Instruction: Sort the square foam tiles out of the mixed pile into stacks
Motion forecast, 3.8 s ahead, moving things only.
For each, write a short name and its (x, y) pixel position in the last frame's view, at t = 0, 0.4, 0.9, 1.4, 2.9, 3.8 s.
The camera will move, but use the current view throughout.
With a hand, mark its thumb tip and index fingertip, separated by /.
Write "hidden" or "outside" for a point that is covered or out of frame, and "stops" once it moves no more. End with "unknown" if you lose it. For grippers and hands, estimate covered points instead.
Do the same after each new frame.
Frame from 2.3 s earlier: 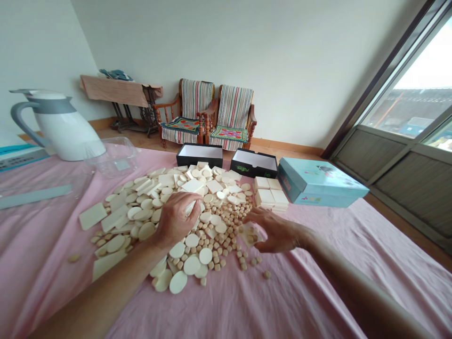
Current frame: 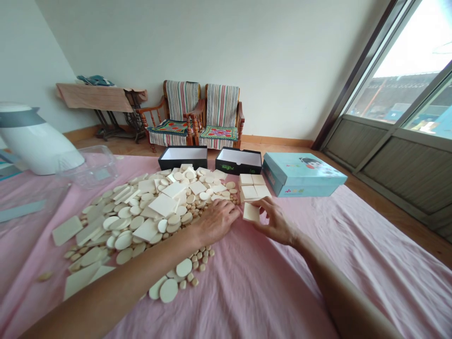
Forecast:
square cream foam tile: (251, 213) (253, 209) (252, 221) (248, 222) (247, 216) (248, 218)
mixed pile of foam shapes and wooden beads: (162, 218) (163, 219) (156, 225) stops
left hand: (232, 218)/(239, 218) (256, 267)/(254, 237) (240, 294)/(244, 257) (241, 293)/(244, 259) (227, 270)/(227, 266) (225, 268)/(228, 266)
right hand: (252, 221)/(250, 206) (253, 219)/(252, 206) (253, 229)/(249, 215) (255, 223)/(248, 212) (251, 223)/(242, 205) (252, 227)/(244, 207)

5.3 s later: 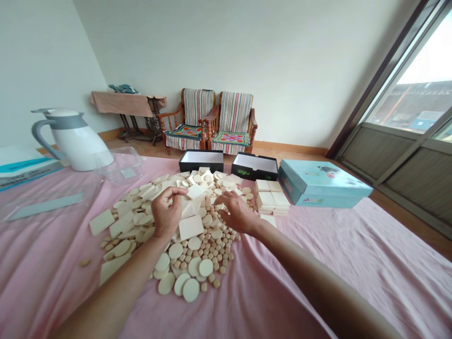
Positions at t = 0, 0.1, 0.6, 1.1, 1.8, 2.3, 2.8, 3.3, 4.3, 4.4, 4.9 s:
square cream foam tile: (191, 227) (191, 227) (198, 243) (263, 219) (269, 220) stops
left hand: (178, 195)/(186, 194) (185, 196)/(191, 195) (188, 199)/(195, 197) (188, 200)/(196, 199) stops
right hand: (223, 210)/(215, 207) (233, 211)/(226, 208) (205, 254)/(195, 234) (256, 221)/(262, 215) (267, 222)/(268, 214) (266, 229)/(264, 215) (266, 232)/(263, 214) (275, 233)/(269, 216) (267, 230)/(262, 210) (267, 231)/(262, 210) (270, 233)/(262, 211)

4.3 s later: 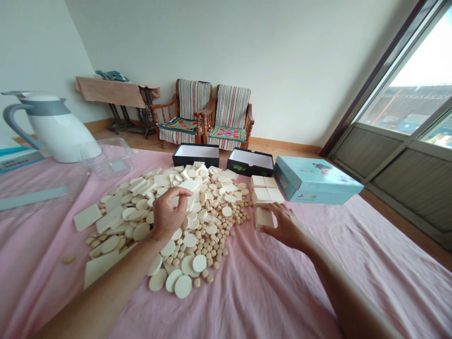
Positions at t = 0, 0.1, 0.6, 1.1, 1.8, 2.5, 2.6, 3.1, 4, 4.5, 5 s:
square cream foam tile: hidden hidden hidden hidden hidden (210, 226) (210, 226) (210, 226) (210, 226) (200, 232) (203, 234)
mixed pile of foam shapes and wooden beads: (179, 219) (179, 219) (179, 219) (179, 219) (181, 219) (181, 217) (182, 217) (184, 213) (185, 210) (181, 211) (180, 213)
left hand: (182, 196)/(191, 196) (182, 196)/(191, 196) (183, 195)/(192, 196) (179, 192)/(187, 193) (174, 193)/(183, 193) (170, 198)/(181, 196) (170, 197)/(180, 196) (145, 251)/(157, 220) (155, 248)/(175, 226) (196, 206)/(203, 185) (166, 275)/(175, 244)
right hand: (262, 226)/(258, 206) (261, 227)/(257, 206) (265, 229)/(257, 207) (267, 222)/(261, 207) (168, 315)/(159, 265) (219, 214)/(213, 207) (220, 212)/(214, 204) (152, 302)/(147, 264) (168, 262)/(170, 256) (203, 213)/(207, 209) (226, 259)/(217, 234)

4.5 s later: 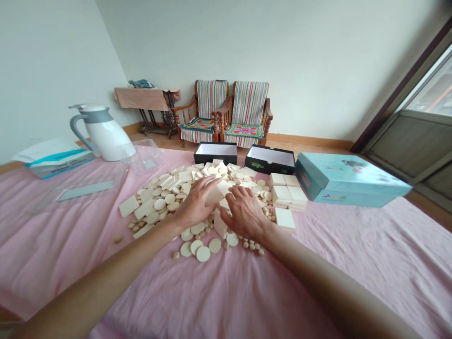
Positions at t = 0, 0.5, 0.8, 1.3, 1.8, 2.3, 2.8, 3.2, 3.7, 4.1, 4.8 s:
square cream foam tile: hidden hidden hidden hidden (218, 193) (247, 189) (306, 219) (302, 219) (302, 221) (302, 221) hidden
square cream foam tile: (220, 224) (224, 227) (220, 220) (219, 222) (219, 222) (219, 222) (219, 222) (219, 222) (219, 222) (219, 223) (298, 210)
left hand: (216, 200)/(222, 181) (192, 260)/(198, 234) (209, 238)/(222, 226) (220, 192)/(224, 181) (199, 194)/(204, 189) stops
right hand: (223, 207)/(226, 203) (245, 252)/(237, 228) (231, 238)/(218, 213) (245, 195)/(239, 183) (232, 196)/(213, 187) (252, 198)/(245, 183) (312, 227)/(303, 214) (309, 227)/(302, 213) (312, 228)/(302, 215) (228, 238)/(226, 222) (301, 220)/(297, 204)

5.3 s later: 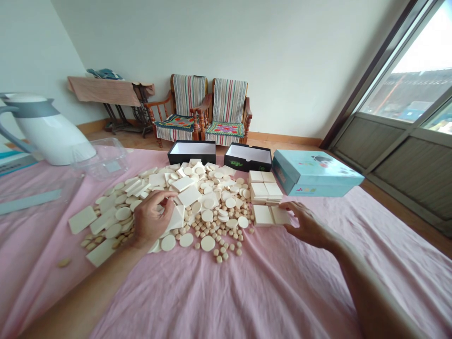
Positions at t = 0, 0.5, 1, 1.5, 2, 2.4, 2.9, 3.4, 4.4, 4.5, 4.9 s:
square cream foam tile: (210, 200) (210, 200) (210, 200) (209, 200) (254, 190) (283, 211) (280, 213) stops
square cream foam tile: (183, 184) (183, 184) (183, 184) (183, 184) (183, 184) (183, 184) (183, 184) (183, 185) (264, 212) stops
left hand: (171, 199)/(177, 196) (171, 199)/(176, 196) (169, 200)/(175, 197) (164, 198)/(171, 195) (165, 198)/(172, 195) (167, 199)/(174, 195) (168, 198)/(174, 194) (172, 191)/(191, 179) (272, 224)/(265, 205) (271, 225)/(265, 206) (240, 216)/(241, 201)
right hand: (288, 224)/(280, 209) (286, 223)/(281, 205) (259, 215)/(252, 206) (216, 205)/(207, 196) (258, 197)/(256, 185) (282, 215)/(287, 210) (277, 209)/(284, 206) (287, 203)/(284, 207) stops

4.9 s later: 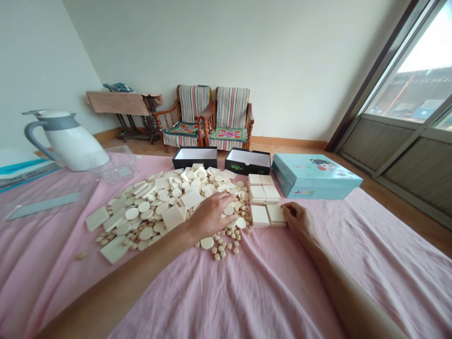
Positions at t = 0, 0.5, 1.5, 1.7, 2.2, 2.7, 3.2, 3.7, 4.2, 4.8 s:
square cream foam tile: (173, 218) (170, 224) (257, 202) (258, 207) (276, 211) stops
square cream foam tile: hidden (174, 218) (174, 218) (174, 218) (174, 218) (174, 218) (173, 218) (195, 206) (259, 211) (259, 211)
left hand: (237, 216)/(239, 202) (177, 232)/(177, 205) (270, 213)/(257, 196) (269, 217)/(257, 199) (204, 207)/(198, 192) (185, 198)/(186, 192) (170, 226)/(181, 211) (195, 219)/(200, 200) (262, 221)/(264, 205) (197, 204)/(201, 194)
right hand: (284, 207)/(281, 210) (284, 208)/(282, 210) (263, 220)/(258, 203) (262, 221)/(258, 204) (283, 219)/(278, 203) (288, 208)/(285, 203) (289, 209)/(287, 208) stops

